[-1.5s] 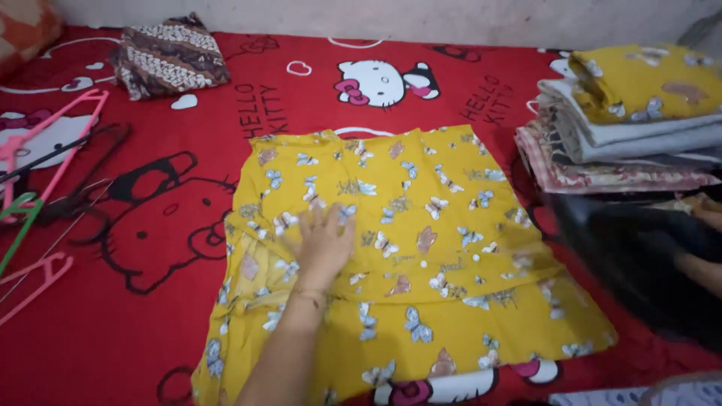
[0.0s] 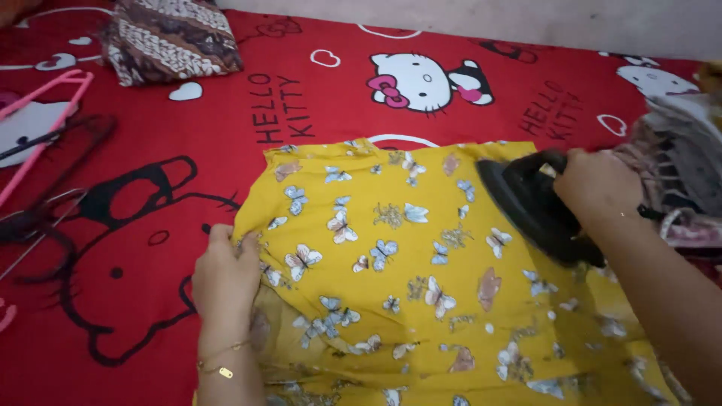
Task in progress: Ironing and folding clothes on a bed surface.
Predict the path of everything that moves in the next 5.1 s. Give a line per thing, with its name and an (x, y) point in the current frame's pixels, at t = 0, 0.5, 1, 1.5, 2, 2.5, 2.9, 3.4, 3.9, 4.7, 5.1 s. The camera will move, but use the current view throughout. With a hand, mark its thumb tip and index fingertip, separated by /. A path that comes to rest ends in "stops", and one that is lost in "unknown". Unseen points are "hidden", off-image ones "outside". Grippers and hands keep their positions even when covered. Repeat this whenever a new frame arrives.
black clothes iron: (539, 209) (550, 217) (432, 280) (328, 237) (382, 261) (426, 199) (439, 216) (454, 213) (454, 213) (324, 222) (368, 217)
yellow butterfly-print garment: (423, 304) (428, 298) (416, 295) (415, 303) (415, 303) (415, 303) (415, 303) (392, 287) (422, 289) stops
left hand: (251, 233)/(231, 232) (257, 229)/(239, 233) (249, 227)/(234, 232) (232, 229)/(227, 231) (311, 219)/(308, 199) (346, 243)/(327, 215) (340, 232)/(311, 201) (322, 224)/(283, 194) (324, 219)/(288, 192) (301, 223)/(257, 177) (336, 231)/(321, 201)
right hand: (559, 176)/(571, 166) (562, 193)/(569, 190) (448, 259)/(447, 240) (345, 207)/(353, 194) (387, 229)/(388, 223) (444, 168)/(444, 161) (456, 193)/(446, 178) (273, 156)/(286, 139) (329, 164)/(330, 130) (301, 202)/(339, 178) (343, 182)/(364, 160)

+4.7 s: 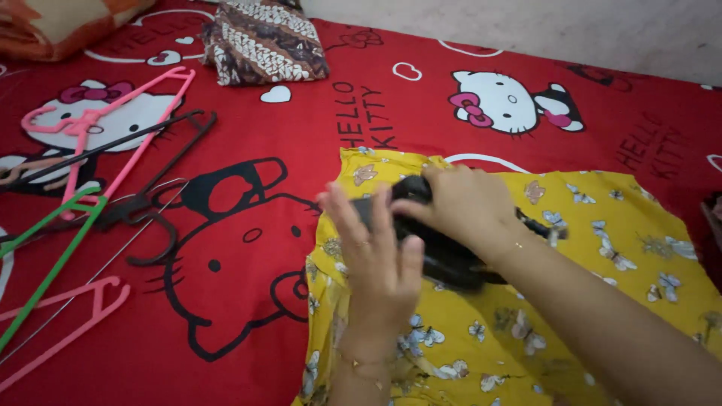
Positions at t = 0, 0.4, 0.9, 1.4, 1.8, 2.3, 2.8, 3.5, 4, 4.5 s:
black clothes iron: (429, 237) (466, 236) (616, 224) (671, 301) (658, 266) (652, 285) (645, 321) stops
left hand: (408, 235)/(371, 186) (421, 247)/(403, 215) (426, 259)/(406, 224) (424, 256)/(403, 221) stops
right hand: (394, 214)/(430, 195) (434, 199)/(452, 179) (598, 183)/(645, 189) (652, 251)/(708, 212) (646, 219)/(706, 203) (646, 247)/(698, 251) (651, 316)/(680, 298) (646, 309)/(670, 288) stops

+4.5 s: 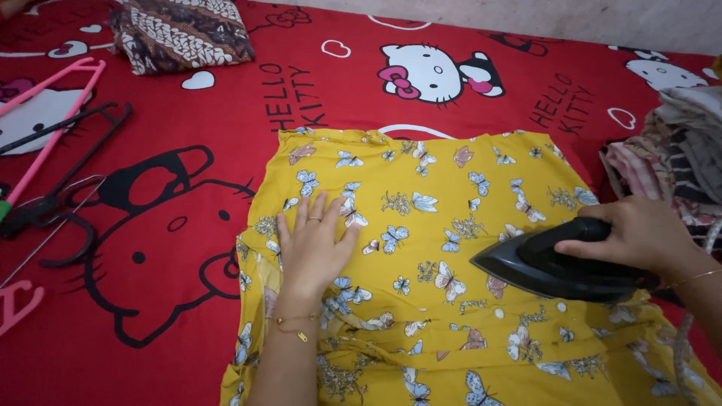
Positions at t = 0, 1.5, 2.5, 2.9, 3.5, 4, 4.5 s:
black clothes iron: (557, 264) (403, 278) (403, 276) (401, 277) (479, 242) (599, 251) (543, 181)
left hand: (355, 227)/(338, 199) (339, 205)/(323, 187) (340, 206)/(332, 194) (340, 205)/(335, 194) (357, 226)/(330, 199) (356, 230)/(332, 198) (351, 228)/(327, 197)
right hand: (563, 254)/(586, 232) (386, 275)/(425, 247) (384, 272)/(423, 247) (383, 276)/(424, 247) (453, 220)/(502, 212) (589, 208)/(633, 162) (539, 132)/(583, 129)

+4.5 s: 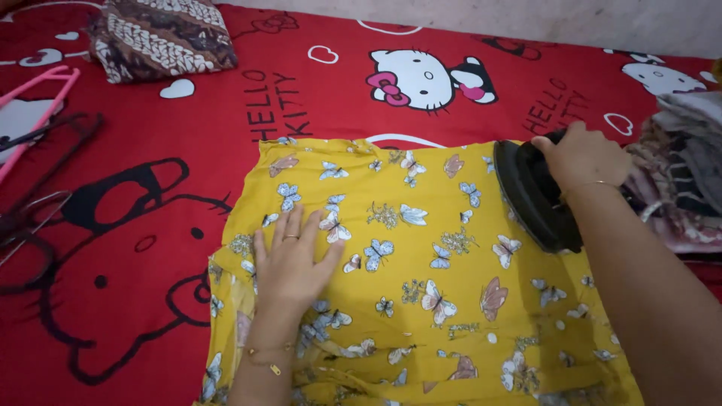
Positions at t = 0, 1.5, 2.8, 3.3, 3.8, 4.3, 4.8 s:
black clothes iron: (539, 194) (537, 188) (588, 255) (586, 254) (553, 194) (579, 244) (485, 250)
right hand: (534, 143)/(579, 141) (531, 143)/(578, 140) (578, 207)/(630, 203) (577, 207)/(632, 215) (551, 149)/(597, 147) (564, 191)/(609, 167) (484, 243)/(510, 208)

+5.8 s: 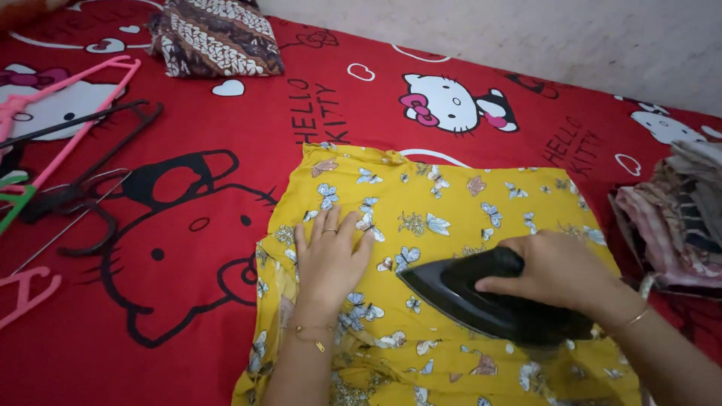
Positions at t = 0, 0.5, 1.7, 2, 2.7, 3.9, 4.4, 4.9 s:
black clothes iron: (487, 295) (482, 293) (483, 292) (483, 292) (413, 214) (355, 208) (425, 239) (478, 215)
left hand: (370, 238)/(353, 214) (369, 240)/(353, 214) (363, 241)/(352, 213) (363, 242)/(352, 213) (362, 238)/(339, 197) (349, 213)/(321, 179) (359, 227)/(338, 208) (364, 237)/(344, 208)
right hand: (479, 292)/(500, 269) (473, 285)/(499, 264) (476, 283)/(501, 265) (477, 284)/(502, 264) (394, 188)/(433, 173) (328, 183)/(361, 169) (403, 207)/(434, 196) (457, 189)/(491, 179)

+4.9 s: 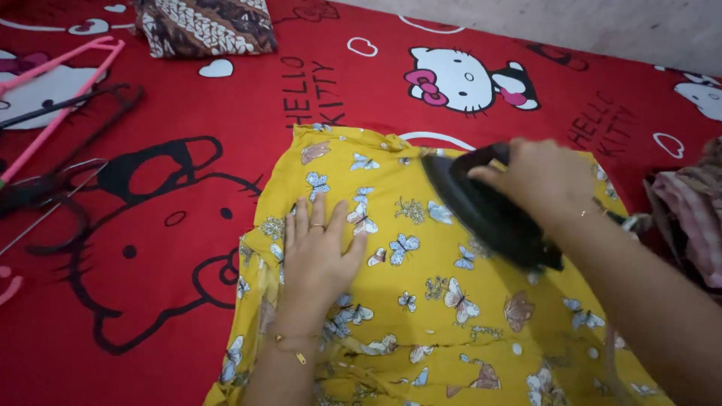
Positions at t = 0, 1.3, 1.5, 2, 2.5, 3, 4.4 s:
black clothes iron: (491, 209) (593, 208) (592, 199) (637, 324) (478, 301) (504, 297) (366, 197)
left hand: (362, 234)/(340, 201) (363, 235)/(341, 202) (362, 232)/(340, 201) (363, 235)/(343, 203) (356, 228)/(342, 202) (351, 213)/(336, 192) (330, 206)/(298, 171)
right hand: (467, 179)/(506, 168) (587, 169)/(642, 169) (594, 159)/(645, 158) (659, 332)/(672, 305) (487, 315)/(503, 271) (518, 307)/(530, 264) (342, 177)/(378, 151)

